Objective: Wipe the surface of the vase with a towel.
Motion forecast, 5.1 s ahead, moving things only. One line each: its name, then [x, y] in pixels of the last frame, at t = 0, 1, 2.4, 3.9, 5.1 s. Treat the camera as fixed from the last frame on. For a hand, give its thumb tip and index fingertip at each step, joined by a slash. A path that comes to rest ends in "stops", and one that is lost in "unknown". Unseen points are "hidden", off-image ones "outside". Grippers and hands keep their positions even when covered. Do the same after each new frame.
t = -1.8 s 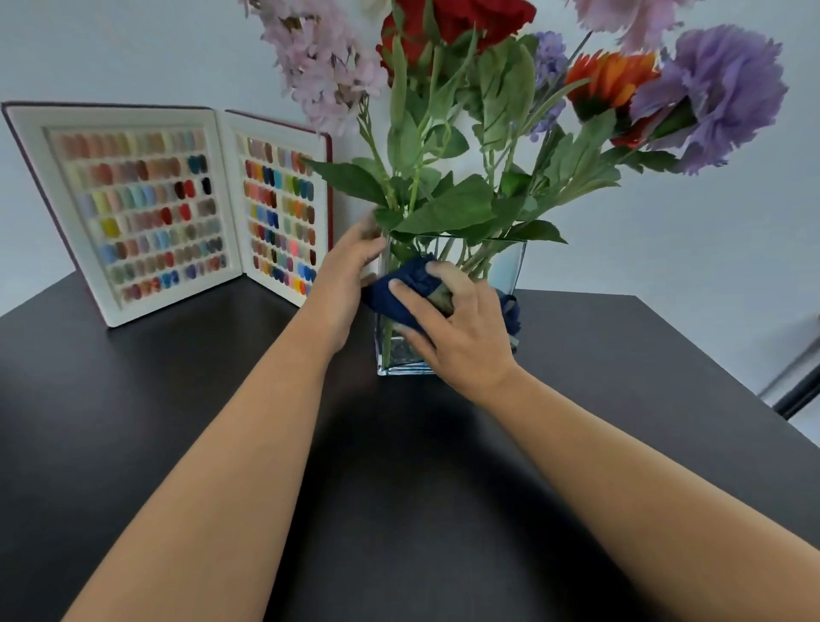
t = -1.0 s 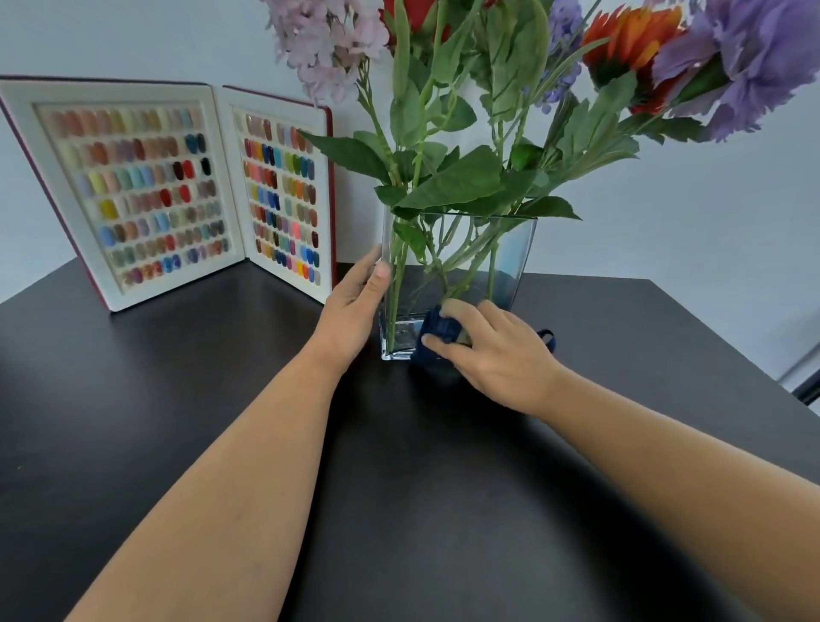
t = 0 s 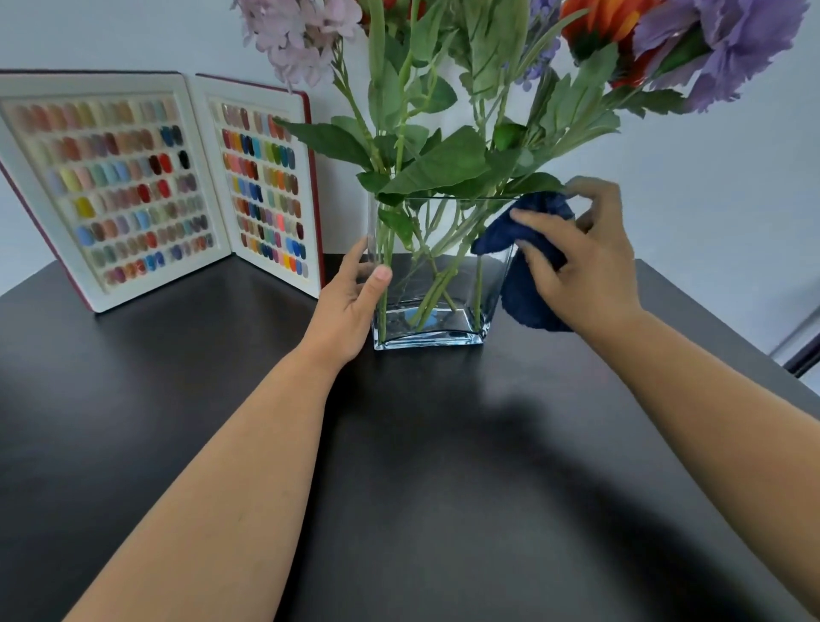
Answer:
dark blue towel: [529, 257] [424, 334] [495, 336] [458, 247] [481, 350]
left hand: [389, 263]/[371, 236] [395, 273]/[373, 235] [395, 255]/[374, 228] [395, 262]/[379, 230] [403, 274]/[375, 233]
right hand: [529, 236]/[524, 207] [438, 346]/[418, 334] [420, 349]/[410, 345] [444, 212]/[434, 186] [494, 344]/[465, 326]

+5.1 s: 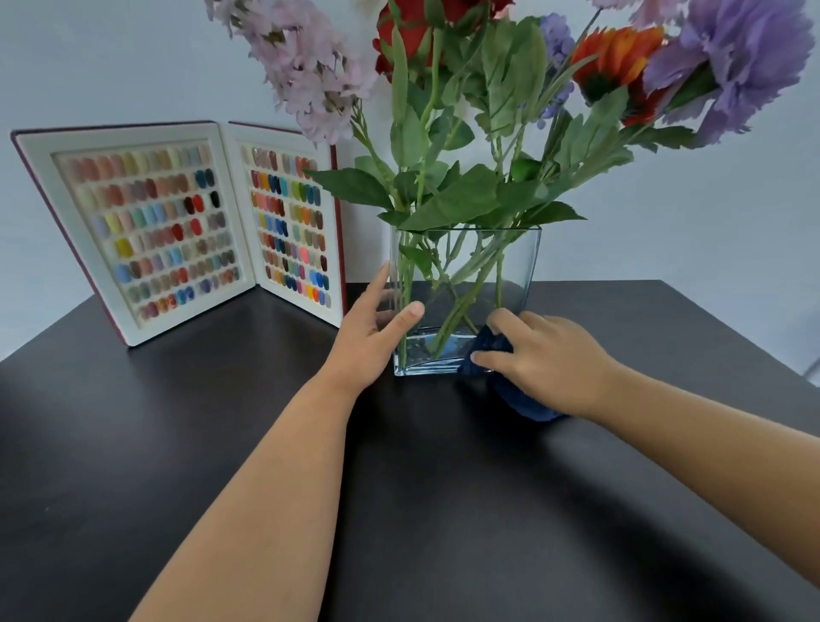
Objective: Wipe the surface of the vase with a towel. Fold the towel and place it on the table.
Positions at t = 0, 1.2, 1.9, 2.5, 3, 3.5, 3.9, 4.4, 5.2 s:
dark blue towel: [506, 378] [521, 371] [528, 376] [567, 328] [554, 410] [556, 373] [556, 316] [569, 423] [658, 508]
left hand: [427, 305]/[397, 264] [429, 312]/[397, 268] [428, 310]/[397, 265] [432, 347]/[393, 266] [431, 352]/[391, 267] [432, 352]/[392, 265] [432, 352]/[394, 266] [432, 351]/[394, 271] [616, 452]/[622, 435]
right hand: [519, 372]/[489, 354] [438, 382]/[421, 368] [449, 396]/[433, 373] [579, 262]/[572, 249] [526, 346]/[517, 342] [538, 306]/[532, 311] [552, 242]/[543, 234] [533, 356]/[519, 353] [681, 412]/[664, 355]

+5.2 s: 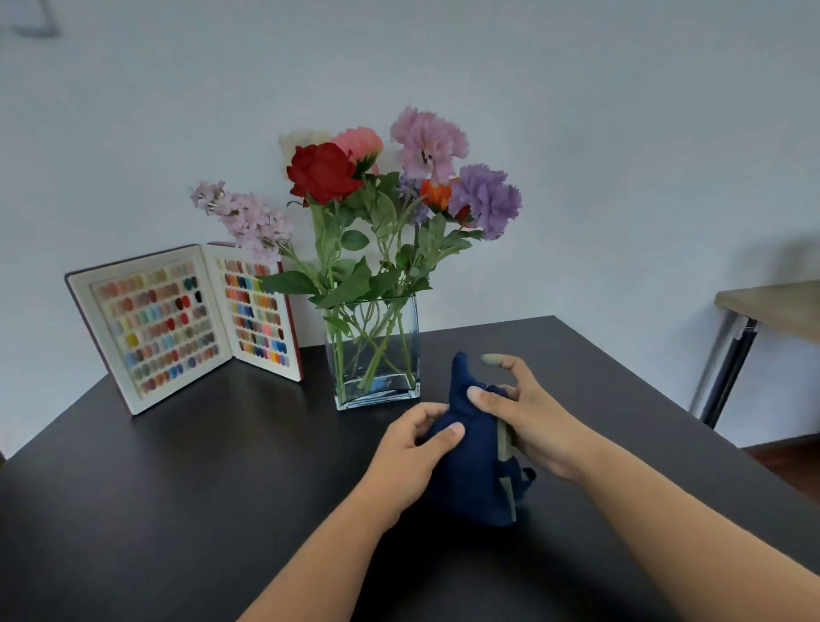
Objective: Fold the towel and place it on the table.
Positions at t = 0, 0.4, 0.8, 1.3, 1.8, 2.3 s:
dark blue towel: [477, 455] [523, 502] [626, 453] [665, 376] [744, 532] [713, 546]
left hand: [456, 427]/[461, 416] [546, 434]/[562, 432] [577, 404]/[575, 373] [617, 343]/[625, 330] [722, 608]/[768, 619] [739, 556]/[692, 490]
right hand: [469, 392]/[476, 364] [562, 454]/[536, 399] [665, 408]/[650, 396] [719, 359]/[717, 355] outside [725, 518]/[710, 474]

